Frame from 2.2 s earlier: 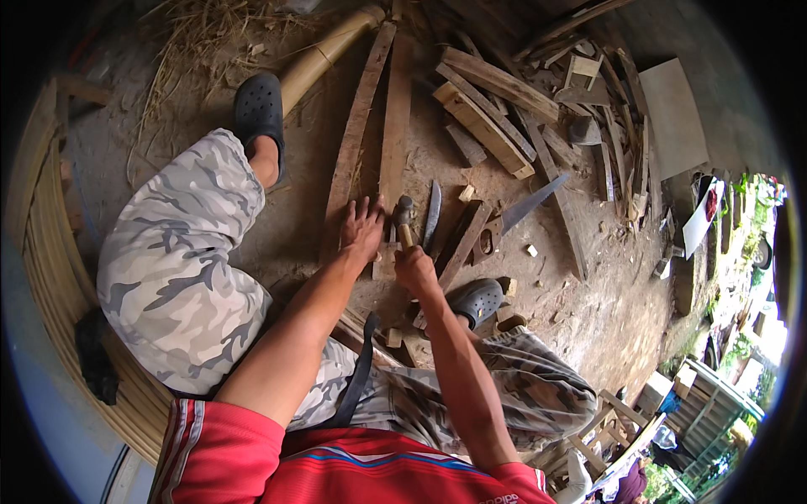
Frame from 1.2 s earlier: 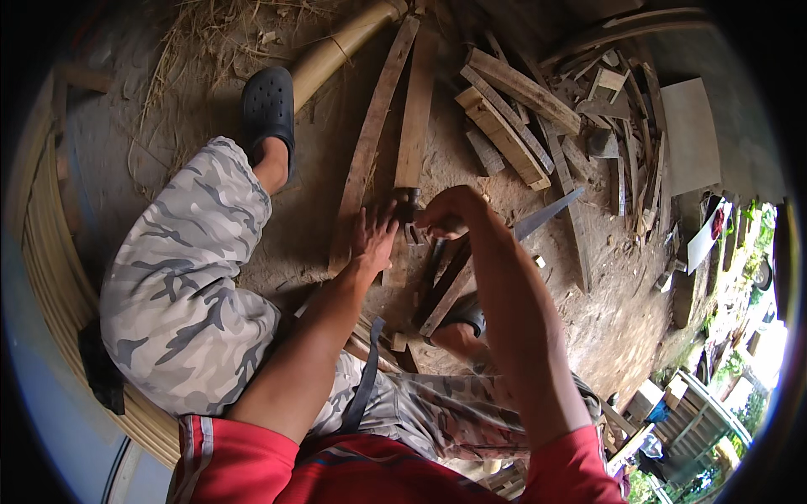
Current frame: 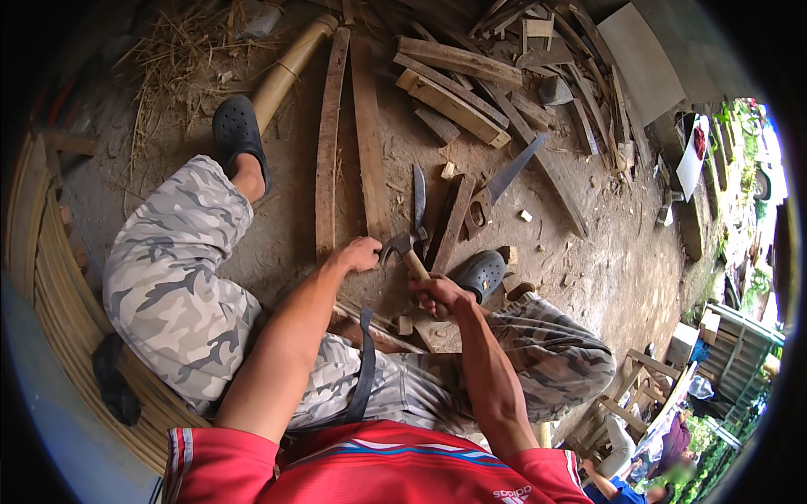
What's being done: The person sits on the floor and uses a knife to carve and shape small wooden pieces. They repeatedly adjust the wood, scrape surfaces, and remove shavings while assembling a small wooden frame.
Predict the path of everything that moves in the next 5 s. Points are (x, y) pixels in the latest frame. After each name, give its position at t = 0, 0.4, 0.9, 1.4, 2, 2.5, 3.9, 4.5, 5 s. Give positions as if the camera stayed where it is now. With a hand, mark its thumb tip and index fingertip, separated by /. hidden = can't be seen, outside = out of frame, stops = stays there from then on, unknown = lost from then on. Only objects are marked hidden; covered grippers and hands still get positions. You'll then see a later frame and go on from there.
claw hammer with wooden handle: (412, 261) (431, 235) (399, 254) (395, 243) (423, 247) (403, 254) (405, 262) (415, 258) (406, 257)
left hand: (373, 265)/(378, 262) (377, 271)/(369, 251) (373, 272)/(370, 218) (375, 273)/(369, 220) (375, 271)/(370, 217) (367, 265)/(372, 220) (367, 252)/(391, 217) (370, 250)/(395, 213) (371, 250)/(397, 213)
right hand: (412, 285)/(415, 286) (424, 261)/(429, 261) (402, 280)/(407, 275) (406, 270)/(398, 261) (414, 263)/(414, 275) (388, 258)/(382, 273) (388, 267)/(383, 276) (407, 260)/(400, 272) (390, 258)/(383, 271)

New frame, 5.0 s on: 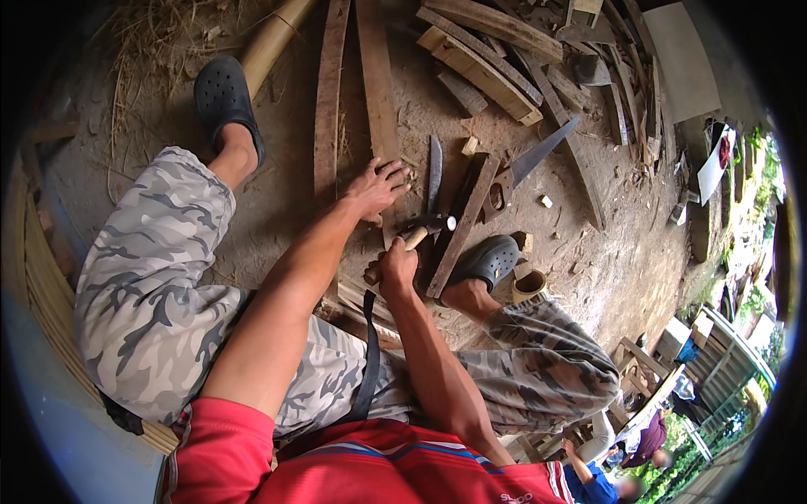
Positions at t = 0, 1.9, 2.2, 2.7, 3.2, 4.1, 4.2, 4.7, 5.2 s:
claw hammer with wooden handle: (415, 237) (425, 238) (422, 232) (417, 229) (427, 225) (439, 236) (438, 232) (426, 215) (423, 215)
left hand: (376, 223)/(408, 185) (377, 228)/(409, 188) (377, 225)/(409, 185) (377, 223)/(409, 181) (382, 218)/(407, 167) stops
right hand: (397, 236)/(389, 250) (411, 255)/(411, 261) (417, 256)/(422, 256) (417, 257)/(422, 266) (425, 251)/(420, 248) (426, 227)/(427, 245) (429, 221)/(430, 243) (410, 192)/(418, 226) (405, 188)/(413, 203)

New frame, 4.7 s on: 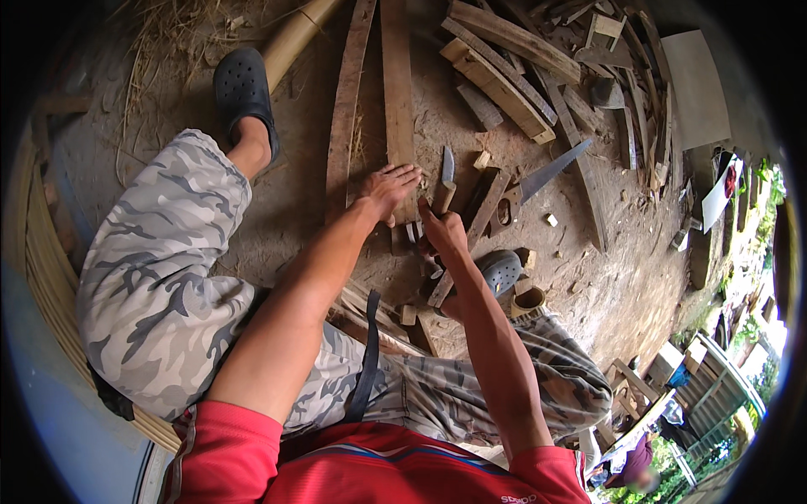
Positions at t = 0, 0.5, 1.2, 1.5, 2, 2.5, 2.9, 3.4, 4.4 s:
claw hammer with wooden handle: (435, 224) (432, 224) (418, 236) (421, 225) (456, 242) (431, 237) (429, 254) (435, 292) (412, 285)
long dark wooden slat: (398, 113) (398, 114) (397, 109) (397, 96) (399, 107) (400, 111) (400, 110) (400, 114) (409, 129)
left hand: (389, 223)/(418, 175) (390, 223)/(418, 175) (386, 222)/(412, 168) (380, 227)/(403, 180) (388, 226)/(413, 164) (387, 223)/(411, 160) (383, 224)/(409, 160) (381, 220)/(407, 161) (380, 247)/(381, 256)
right hand: (420, 200)/(426, 235) (417, 196)/(423, 212) (399, 180)/(411, 192) (405, 161)/(411, 181) (465, 194)/(469, 207) (435, 198)/(433, 212) (433, 237)/(431, 256) (459, 294)/(457, 315) (416, 270)/(419, 298)

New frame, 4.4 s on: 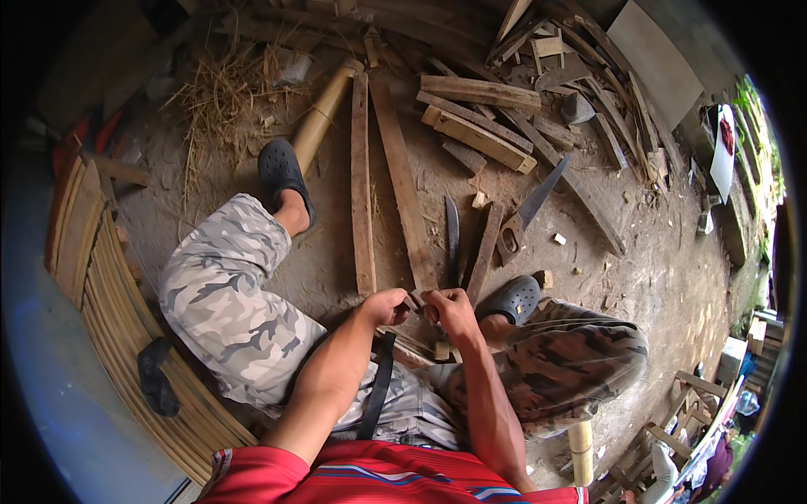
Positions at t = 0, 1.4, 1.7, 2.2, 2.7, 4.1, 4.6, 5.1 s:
claw hammer with wooden handle: (426, 305) (458, 300) (491, 283) (541, 263) (537, 272) (554, 221) stops
long curved light wooden slat: (361, 179) (361, 179) (361, 179) (361, 179) (361, 179) (364, 170) (373, 163) (379, 165)
long dark wooden slat: (401, 179) (401, 179) (401, 179) (398, 180) (393, 181) (392, 172) (388, 164) (397, 165)
left hand: (409, 295)/(411, 303) (401, 298)/(390, 297) (414, 291)/(397, 285) (434, 292)/(398, 272) (434, 284)/(392, 260) (379, 257)/(346, 244) (396, 257)/(371, 253) (419, 260)/(382, 245)
right hand: (427, 292)/(434, 317) (467, 279)/(460, 301) (535, 271)/(525, 292) (526, 236)/(532, 256) (516, 301)/(521, 303) (398, 265)/(413, 273) (401, 265)/(414, 272) (412, 280)/(431, 277)

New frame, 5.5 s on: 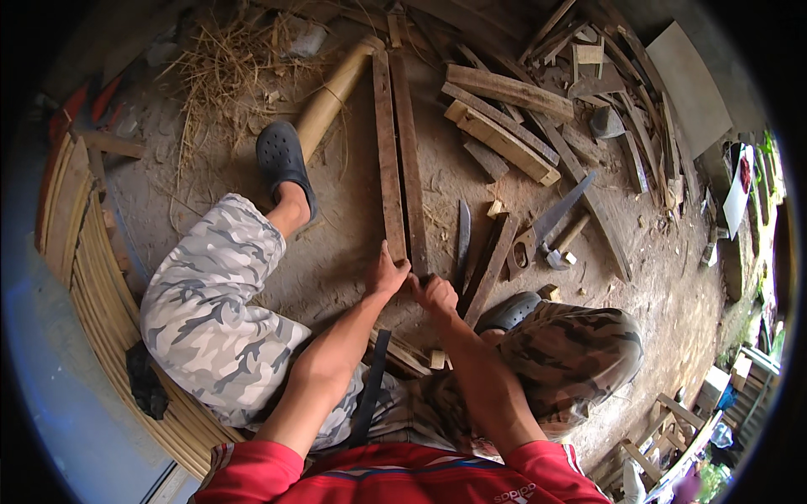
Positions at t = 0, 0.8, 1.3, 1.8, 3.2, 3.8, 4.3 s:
long curved light wooden slat: (387, 156) (377, 165) (359, 162) (364, 162) (360, 155) (351, 155) (343, 151)
long dark wooden slat: (410, 164) (409, 159) (439, 157) (401, 172) (437, 169) (437, 181) (437, 172)
left hand: (412, 262)/(380, 240) (395, 243)/(368, 233) (361, 237)/(335, 222) (368, 237)/(343, 227) (373, 209)/(376, 183) (370, 187)/(366, 185) (356, 178)/(361, 158)
right hand: (410, 279)/(431, 281) (408, 231)/(423, 228) (444, 210)/(451, 216) (389, 244)/(409, 242) (426, 257)/(454, 239) (419, 268)/(449, 255) (417, 271)/(446, 260)

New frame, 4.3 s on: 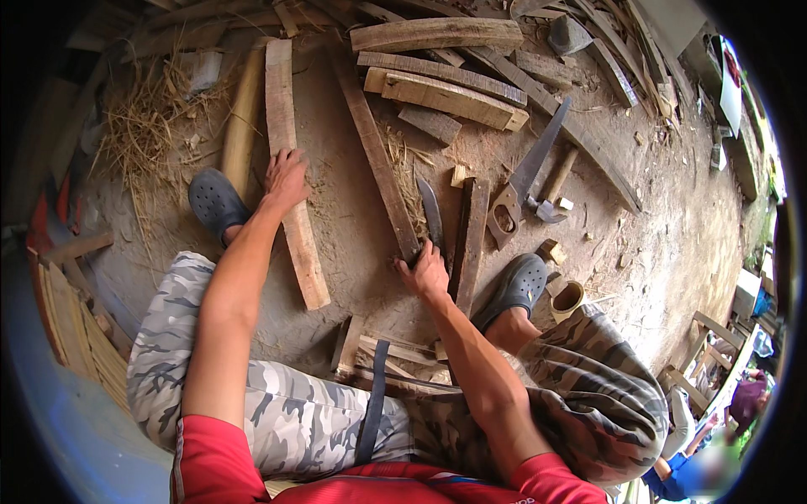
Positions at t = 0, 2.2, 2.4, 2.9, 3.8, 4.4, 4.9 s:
long curved light wooden slat: (286, 164) (289, 199) (289, 199) (289, 199) (289, 199) (304, 168) (312, 169)
long dark wooden slat: (376, 157) (342, 220) (342, 220) (342, 220) (342, 220) (371, 182) (378, 161)
left hand: (305, 188)/(303, 165) (382, 190)/(393, 195) (203, 258)/(214, 252) (188, 448)/(184, 445) (179, 310)/(175, 301) (353, 272)/(311, 262) (359, 278)/(333, 270)
right hand: (398, 262)/(427, 240) (402, 190)/(406, 213) (211, 245)/(233, 244) (176, 410)/(172, 402) (422, 211)/(423, 213) (422, 265)/(436, 253) (418, 270)/(437, 249)

